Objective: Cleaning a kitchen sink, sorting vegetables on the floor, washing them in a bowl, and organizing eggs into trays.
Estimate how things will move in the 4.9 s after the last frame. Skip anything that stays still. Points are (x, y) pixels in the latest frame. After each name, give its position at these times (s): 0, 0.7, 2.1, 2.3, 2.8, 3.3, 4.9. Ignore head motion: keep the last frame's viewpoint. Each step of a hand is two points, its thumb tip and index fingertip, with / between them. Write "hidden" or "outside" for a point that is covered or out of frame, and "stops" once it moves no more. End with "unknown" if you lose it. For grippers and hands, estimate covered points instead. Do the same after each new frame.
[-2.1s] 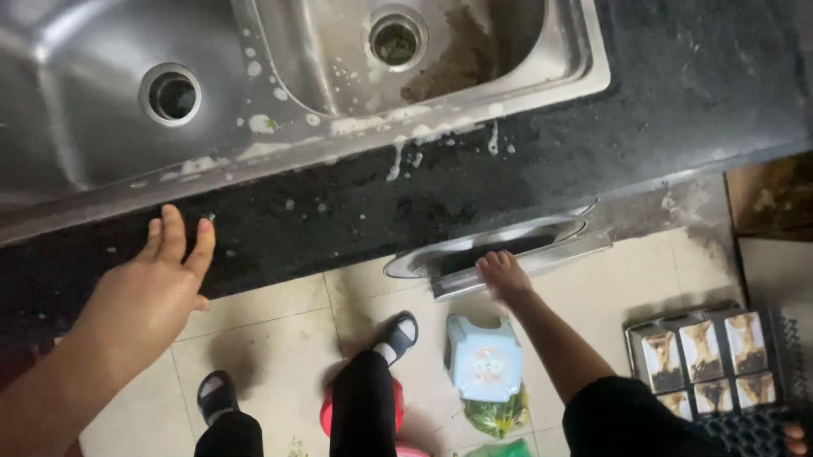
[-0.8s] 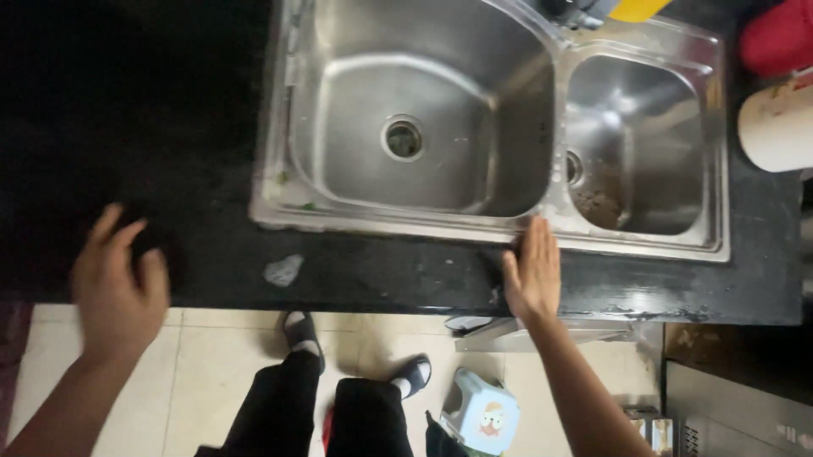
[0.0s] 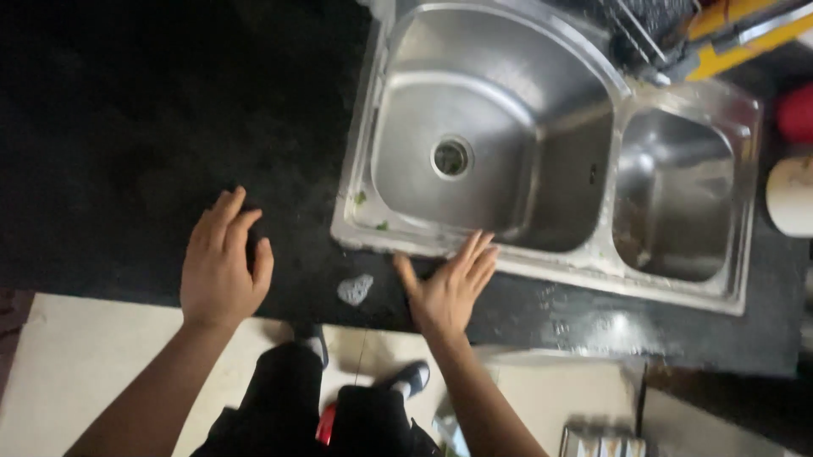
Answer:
curved chrome faucet: (750, 30) (750, 30) (750, 30) (750, 30) (750, 30) (750, 30) (736, 13)
right hand: (394, 264)/(478, 232) (348, 304)/(404, 237) outside (488, 12)/outside (378, 46)/(382, 24) (374, 238)/(346, 221) (687, 91)/(677, 89)

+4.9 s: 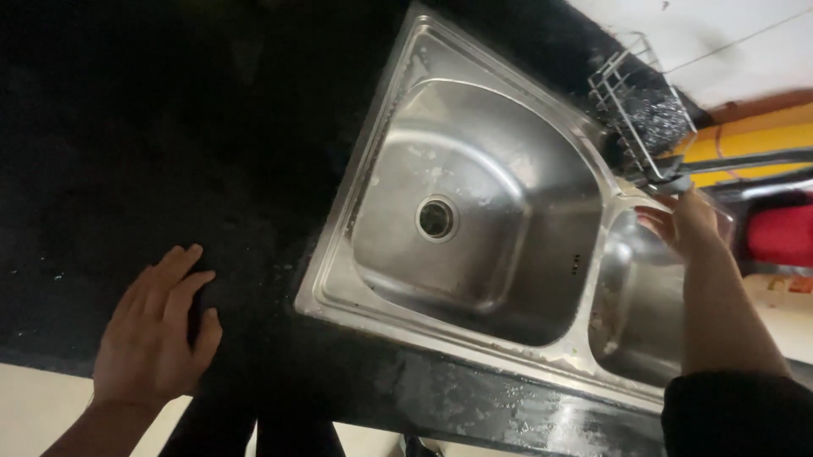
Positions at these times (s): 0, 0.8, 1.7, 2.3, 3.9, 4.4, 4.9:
curved chrome faucet: (743, 163) (709, 156) stops
right hand: (674, 199)/(664, 195) (582, 201)/(539, 194) (603, 115)/(611, 113) (604, 74)/(554, 81) (551, 96)/(497, 103) (525, 184)/(526, 176) (436, 111)/(397, 122)

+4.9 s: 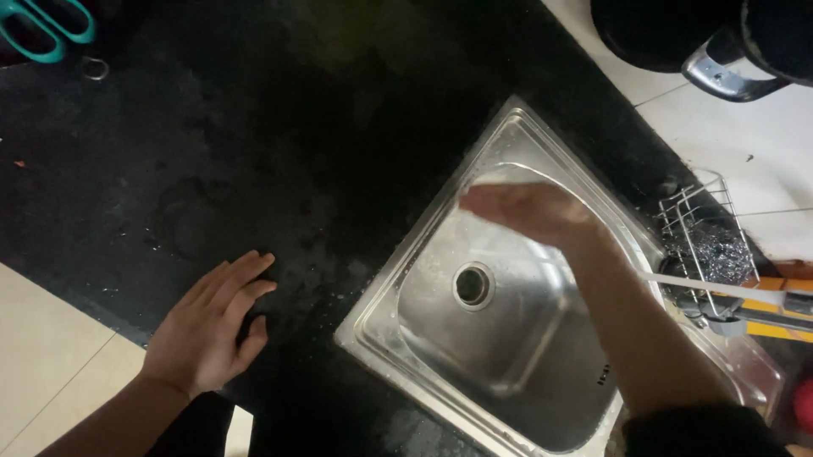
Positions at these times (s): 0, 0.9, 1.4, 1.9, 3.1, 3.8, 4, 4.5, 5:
curved chrome faucet: (785, 315) (785, 315) outside outside stops
right hand: (516, 191)/(477, 191) (507, 287)/(482, 274) (787, 283)/(788, 273) (776, 400)/(781, 447) (648, 370)/(645, 374) (652, 359)/(634, 321) (662, 360)/(647, 329) (641, 398)/(630, 388) (658, 406)/(641, 389)

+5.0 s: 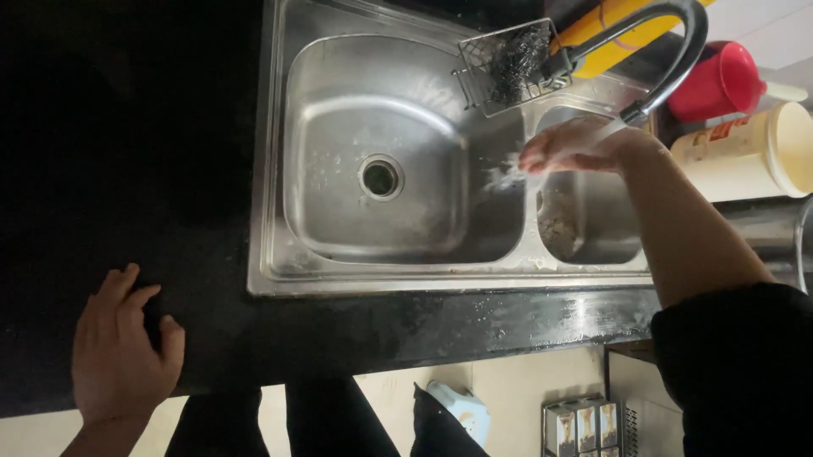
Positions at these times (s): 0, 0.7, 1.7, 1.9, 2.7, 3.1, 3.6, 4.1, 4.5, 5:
right hand: (531, 174)/(519, 170) (491, 226)/(478, 230) (506, 195)/(503, 195) (522, 248)/(516, 241) (418, 265)/(426, 266) (467, 188)/(466, 176) (451, 263)/(435, 271) (467, 181)/(463, 171) (440, 213)/(429, 208) (384, 164)/(382, 149)

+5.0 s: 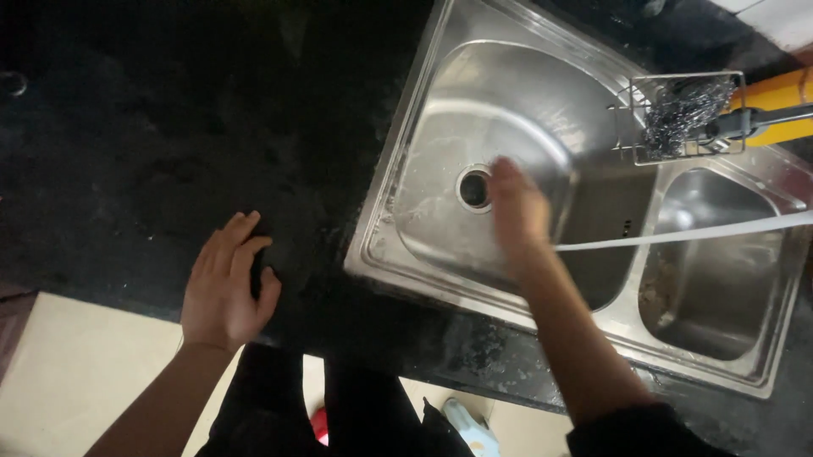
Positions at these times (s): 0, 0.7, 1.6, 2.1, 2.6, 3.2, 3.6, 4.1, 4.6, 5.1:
curved chrome faucet: (781, 116) (781, 116) (781, 116) outside outside outside outside (787, 113) stops
left hand: (267, 265)/(267, 243) (346, 354)/(309, 286) (527, 197)/(515, 193) (654, 253)/(668, 230) (513, 202)/(508, 209) (385, 216)/(402, 195) (385, 223)/(393, 200) (379, 223)/(389, 202) stops
right hand: (497, 182)/(498, 165) (540, 239)/(539, 236) (629, 220)/(628, 202) outside (668, 157)/(652, 130) (568, 187)/(556, 177) (687, 165)/(691, 159) (527, 174)/(512, 199) (525, 202)/(499, 218) (490, 210)/(467, 213)

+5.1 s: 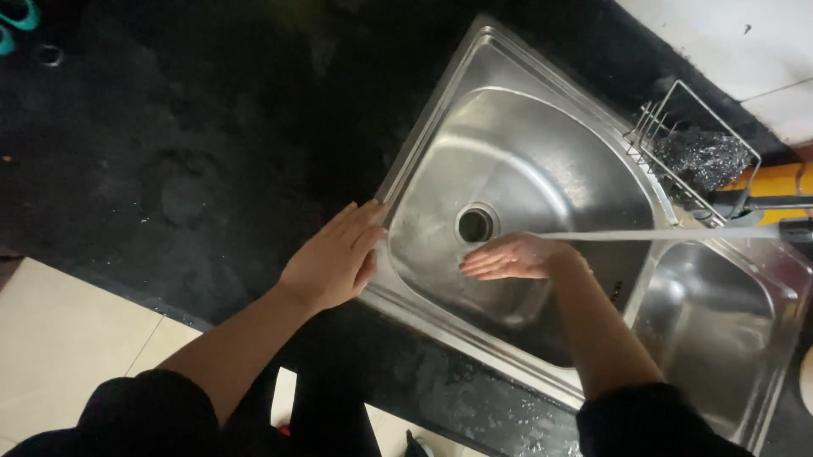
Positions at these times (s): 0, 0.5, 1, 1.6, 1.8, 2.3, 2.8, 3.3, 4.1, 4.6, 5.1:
curved chrome faucet: (790, 218) (790, 218) (790, 218) (790, 218) (790, 218) (790, 218) (790, 218) (812, 222) outside (764, 207) (764, 207)
right hand: (484, 262)/(462, 260) (396, 246)/(383, 237) (392, 264)/(389, 239) (410, 211)/(430, 186) (409, 197)/(431, 175) (460, 175)/(485, 165) (501, 252)/(501, 228) (467, 240)/(474, 211) (710, 224)/(712, 228) (777, 198)/(755, 183) (752, 249)/(745, 234)

